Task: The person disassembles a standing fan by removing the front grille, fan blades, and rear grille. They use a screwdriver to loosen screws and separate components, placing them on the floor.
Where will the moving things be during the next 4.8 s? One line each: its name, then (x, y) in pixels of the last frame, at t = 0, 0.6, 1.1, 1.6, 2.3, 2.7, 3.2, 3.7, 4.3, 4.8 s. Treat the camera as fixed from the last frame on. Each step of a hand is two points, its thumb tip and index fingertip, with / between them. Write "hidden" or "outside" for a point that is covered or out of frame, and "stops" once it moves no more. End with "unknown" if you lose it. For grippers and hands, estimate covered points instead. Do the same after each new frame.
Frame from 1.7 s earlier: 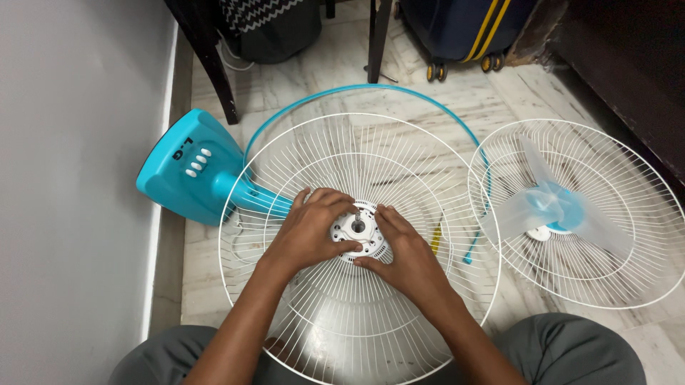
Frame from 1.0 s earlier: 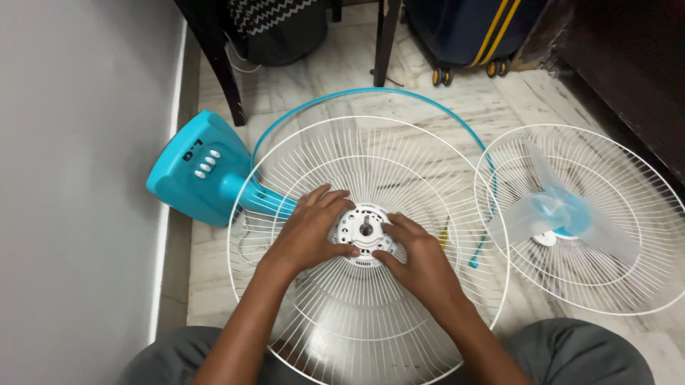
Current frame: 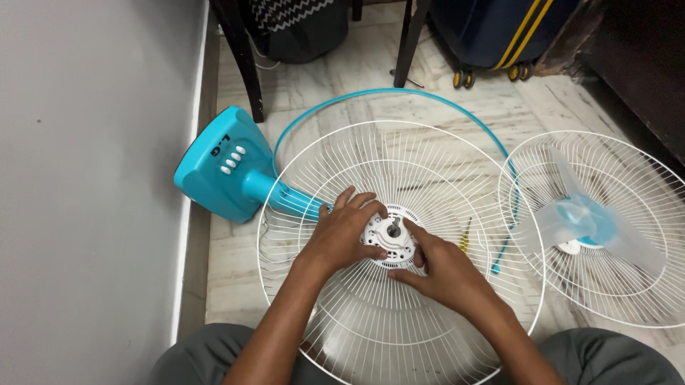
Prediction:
left hand: (381, 264)/(382, 218) (383, 262)/(377, 228) (382, 267)/(388, 221) (379, 265)/(372, 228) (382, 265)/(385, 222) (385, 260)/(374, 239) (389, 264)/(396, 217) (389, 262)/(381, 233) (389, 266)/(390, 220) (387, 263)/(378, 248)
right hand: (390, 279)/(404, 220) (389, 262)/(415, 231) (403, 250)/(400, 221) (390, 258)/(411, 236) (406, 252)/(413, 218) (396, 254)/(418, 230) (411, 249)/(407, 219) (394, 261)/(421, 231) (410, 250)/(407, 216) (404, 257)/(419, 229)

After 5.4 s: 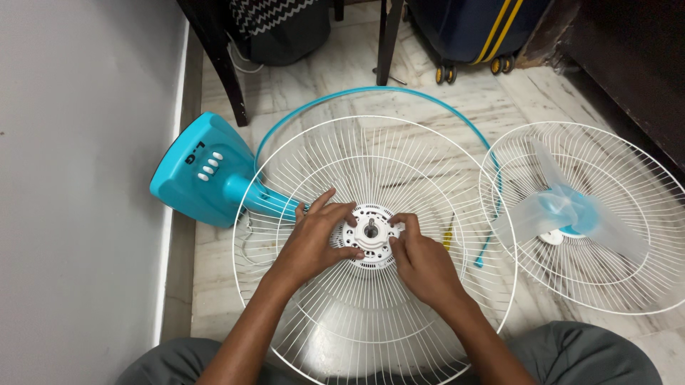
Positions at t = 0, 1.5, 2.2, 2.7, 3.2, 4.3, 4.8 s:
right hand: (392, 240)/(395, 223) (390, 241)/(393, 233) (392, 242)/(395, 231) (391, 240)/(389, 225) (393, 240)/(395, 225) (386, 251)/(395, 223) (384, 251)/(388, 223)

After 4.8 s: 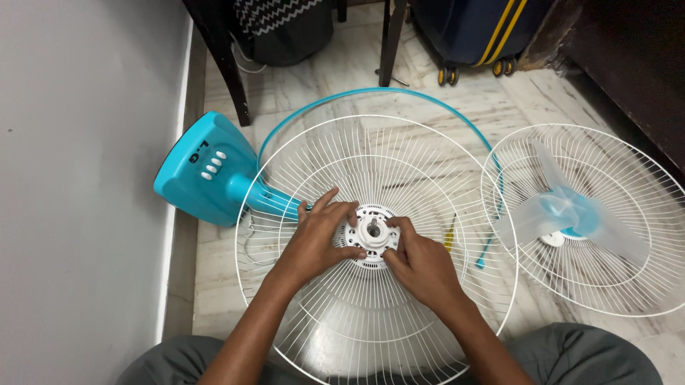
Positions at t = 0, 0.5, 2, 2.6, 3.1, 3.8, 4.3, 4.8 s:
white plastic lock nut: (374, 231) (373, 232) (371, 231) (370, 222) (385, 222) (568, 218) (552, 246) (530, 255)
left hand: (362, 265)/(359, 219) (363, 264)/(362, 222) (375, 262)/(370, 217) (373, 248)/(361, 204) (386, 250)/(380, 199) (372, 253)/(369, 221) stops
right hand: (386, 253)/(390, 225) (371, 259)/(391, 216) (382, 249)/(379, 213) (384, 259)/(410, 197) (397, 240)/(394, 225) (562, 235)/(575, 226) (539, 261)/(553, 257) (534, 259)/(547, 259)

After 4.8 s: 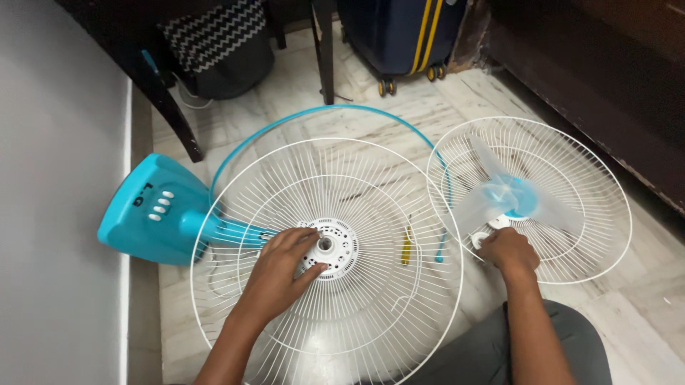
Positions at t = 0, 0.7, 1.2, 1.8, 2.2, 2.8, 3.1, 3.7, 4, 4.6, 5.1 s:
white rear fan grille with open hub: (326, 248) (317, 249) (318, 249) (312, 238) (327, 209) (476, 118) (505, 132) (520, 172) (516, 175) (522, 181) (519, 185)
left hand: (326, 269)/(319, 236) (198, 226)/(200, 231) (180, 220)/(211, 234) (118, 222)/(191, 223) (103, 229)/(185, 198) (141, 224)/(195, 203) (159, 220)/(208, 202) (205, 208)/(235, 203) (211, 209)/(239, 206) (218, 208)/(238, 208) (230, 212)/(236, 211)
right hand: (484, 243)/(495, 240) (448, 200)/(426, 214) (442, 205)/(425, 213) (458, 198)/(429, 196) (490, 191)/(461, 185) (594, 201)/(582, 192) (590, 230)/(584, 218) (557, 251)/(573, 251) (546, 256)/(555, 258) (556, 241)/(593, 261) (553, 234)/(618, 262)

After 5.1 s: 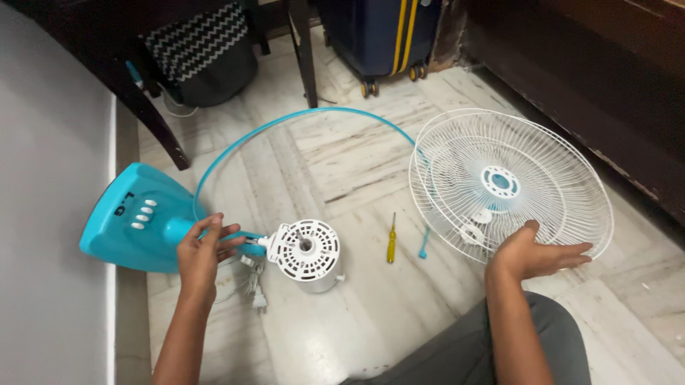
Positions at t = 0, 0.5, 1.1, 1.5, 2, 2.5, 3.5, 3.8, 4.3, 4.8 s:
yellow screwdriver: (392, 242) (392, 242) (393, 237) (374, 232) (369, 218) (362, 234) (371, 228) (350, 223) (357, 225) (377, 228)
left hand: (216, 219)/(223, 218) (217, 225)/(216, 216) (320, 278)/(305, 228) (314, 267)/(306, 232) (306, 256)/(307, 235) (306, 257)/(307, 235) (306, 257)/(307, 236) (305, 257)/(306, 235) (307, 256)/(305, 230) (302, 238)/(304, 227)
right hand: (530, 227)/(591, 251) (401, 223)/(419, 192) (380, 250)/(393, 231) (380, 237)/(374, 231) (378, 223)/(371, 219) (373, 232)/(367, 230) (384, 229)/(379, 226) (361, 226)/(356, 225) (367, 228)/(365, 226) (383, 228)/(381, 227)

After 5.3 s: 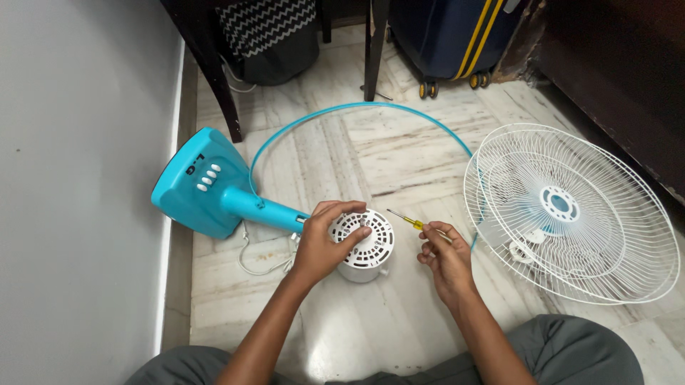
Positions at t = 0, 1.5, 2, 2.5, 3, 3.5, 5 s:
yellow screwdriver: (418, 226) (406, 235) (399, 233) (393, 226) (387, 229) (388, 229) (384, 220)
left hand: (367, 231)/(360, 210) (373, 272)/(366, 219) stops
right hand: (426, 229)/(428, 227) (398, 235)/(403, 229) (385, 233)/(395, 229) (378, 231)/(387, 225) (376, 238)/(380, 234) (373, 229)/(379, 228) (377, 230)/(382, 199)

